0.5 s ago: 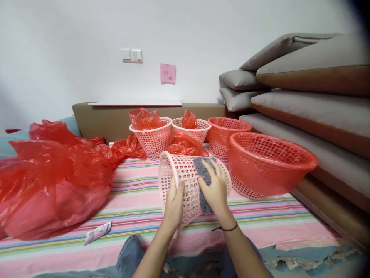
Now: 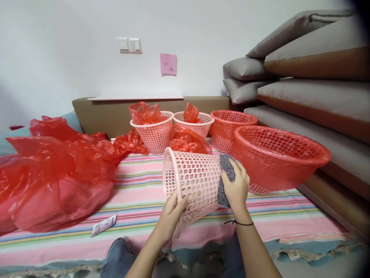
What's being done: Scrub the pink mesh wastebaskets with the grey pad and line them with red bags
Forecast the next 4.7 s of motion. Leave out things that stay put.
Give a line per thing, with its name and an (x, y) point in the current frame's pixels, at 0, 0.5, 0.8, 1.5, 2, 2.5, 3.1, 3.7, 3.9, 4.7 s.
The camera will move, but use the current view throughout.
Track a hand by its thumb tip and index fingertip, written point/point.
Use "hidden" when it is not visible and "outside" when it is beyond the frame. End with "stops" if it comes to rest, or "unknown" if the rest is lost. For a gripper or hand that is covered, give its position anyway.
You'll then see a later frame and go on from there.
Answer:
pink mesh wastebasket: (195, 184) (200, 186) (198, 184) (198, 186) (197, 190) (200, 193) (199, 200) (210, 211) (218, 228) (214, 239)
grey scouring pad: (226, 179) (204, 185) (224, 180) (230, 181) (229, 184) (198, 191) (236, 187) (209, 228) (208, 263) outside
left hand: (189, 194)/(193, 193) (188, 196)/(193, 205) (189, 190)/(195, 196) (184, 192)/(189, 188) (179, 194)/(186, 188) (180, 193)/(170, 174) (198, 216)/(202, 217) (192, 253)/(193, 233) outside/(183, 264) outside/(187, 277)
right hand: (224, 170)/(228, 159) (199, 185)/(198, 167) (220, 172)/(223, 160) (229, 172)/(233, 162) (224, 176)/(228, 163) (194, 204)/(189, 186) (234, 175)/(237, 165) (203, 237)/(202, 211) outside/(193, 254) outside/(195, 272)

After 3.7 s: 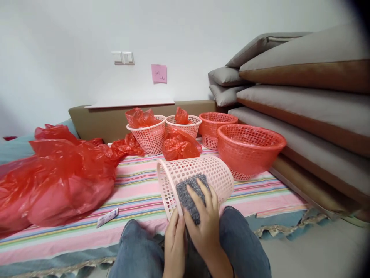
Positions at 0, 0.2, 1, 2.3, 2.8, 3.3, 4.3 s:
pink mesh wastebasket: (194, 188) (199, 198) (194, 200) (187, 215) (182, 209) (181, 216) (180, 218)
grey scouring pad: (193, 198) (191, 217) (189, 223) (224, 208) (200, 215) (215, 218) (209, 215)
left hand: (181, 218)/(183, 208) (169, 243)/(176, 229) (170, 237)/(177, 230) (164, 253)/(177, 238) (150, 251)/(163, 246) (146, 196)/(137, 180) (152, 216)/(144, 200)
right hand: (189, 206)/(187, 186) (182, 233)/(180, 210) (182, 246)/(179, 215) (219, 195)/(222, 181) (196, 209)/(196, 190) (210, 210)/(213, 192) (205, 204)/(202, 187)

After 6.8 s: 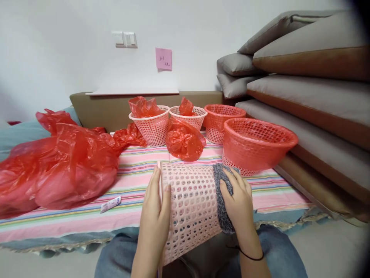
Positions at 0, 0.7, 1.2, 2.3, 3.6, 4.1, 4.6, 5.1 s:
pink mesh wastebasket: (194, 207) (194, 208) (196, 213) (193, 210) (195, 213) (200, 215) (212, 204) (211, 205)
grey scouring pad: (225, 197) (228, 199) (191, 209) (223, 202) (234, 199) (243, 217) (194, 215) (196, 217)
left hand: (168, 187)/(160, 169) (161, 202)/(156, 181) (158, 219)/(153, 195) (161, 211)/(154, 188) (158, 231)/(153, 206) unknown
right hand: (223, 180)/(221, 169) (223, 183)/(223, 171) (186, 202)/(183, 182) (217, 186)/(216, 173) (229, 182)/(229, 172) (244, 203)/(247, 189) (182, 224)/(182, 204) (190, 217)/(190, 198)

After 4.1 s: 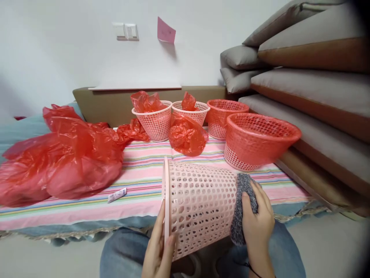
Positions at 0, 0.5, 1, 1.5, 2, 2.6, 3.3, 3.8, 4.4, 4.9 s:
pink mesh wastebasket: (202, 204) (214, 193) (214, 193) (201, 199) (204, 196) (203, 196) (201, 198) (202, 200) (203, 198) (206, 197)
grey scouring pad: (244, 206) (198, 202) (200, 204) (236, 203) (193, 199) (220, 202) (233, 204) (233, 205) (233, 206) (199, 201)
right hand: (245, 193)/(249, 180) (187, 210)/(186, 192) (194, 205)/(194, 187) (233, 193)/(239, 177) (187, 206)/(186, 186) (214, 191)/(216, 175) (230, 193)/(234, 178) (230, 193)/(234, 179) (229, 194)/(233, 179) (193, 204)/(193, 185)

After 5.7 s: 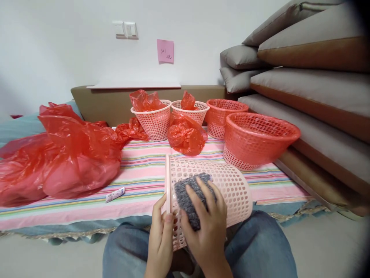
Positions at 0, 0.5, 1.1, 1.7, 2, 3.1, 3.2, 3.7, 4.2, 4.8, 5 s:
grey scouring pad: (195, 203) (193, 204) (218, 206) (241, 206) (211, 201) (197, 206) (216, 208) (187, 206) (235, 204) (201, 204) (197, 205)
left hand: (168, 209)/(166, 196) (168, 208)/(167, 196) (171, 212)/(169, 191) (171, 210)/(171, 194) (171, 207)/(173, 194) (168, 206)/(168, 189) (169, 207)/(169, 189) (166, 207)/(168, 190) (170, 205)/(157, 195) (179, 203)/(180, 188) (175, 210)/(174, 194)
right hand: (188, 207)/(188, 187) (186, 209)/(184, 189) (211, 196)/(214, 180) (242, 193)/(247, 180) (202, 201)/(204, 183) (192, 206)/(191, 187) (211, 198)/(214, 182) (177, 210)/(173, 191) (234, 189)/(238, 176) (195, 207)/(193, 187) (192, 204)/(189, 185)

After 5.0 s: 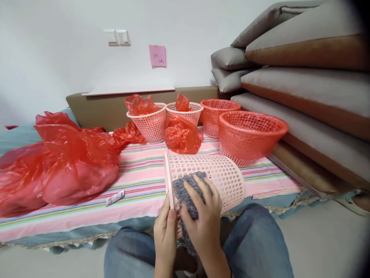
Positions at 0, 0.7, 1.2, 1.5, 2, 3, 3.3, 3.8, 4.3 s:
grey scouring pad: (191, 201) (237, 197) (189, 196) (225, 196) (223, 196) (224, 198) (217, 198) (222, 195) (187, 193)
left hand: (171, 207)/(170, 193) (175, 195)/(175, 177) (171, 202)/(163, 184) (175, 204)/(169, 186) (174, 205)/(170, 189) (175, 205)/(171, 189) (174, 204)/(171, 190) (173, 205)/(172, 190) (170, 202)/(167, 183)
right hand: (187, 200)/(183, 183) (237, 185)/(241, 174) (182, 202)/(178, 183) (219, 185)/(222, 171) (224, 183)/(229, 168) (224, 185)/(221, 171) (216, 188)/(212, 172) (223, 178)/(221, 166) (182, 194)/(178, 176)

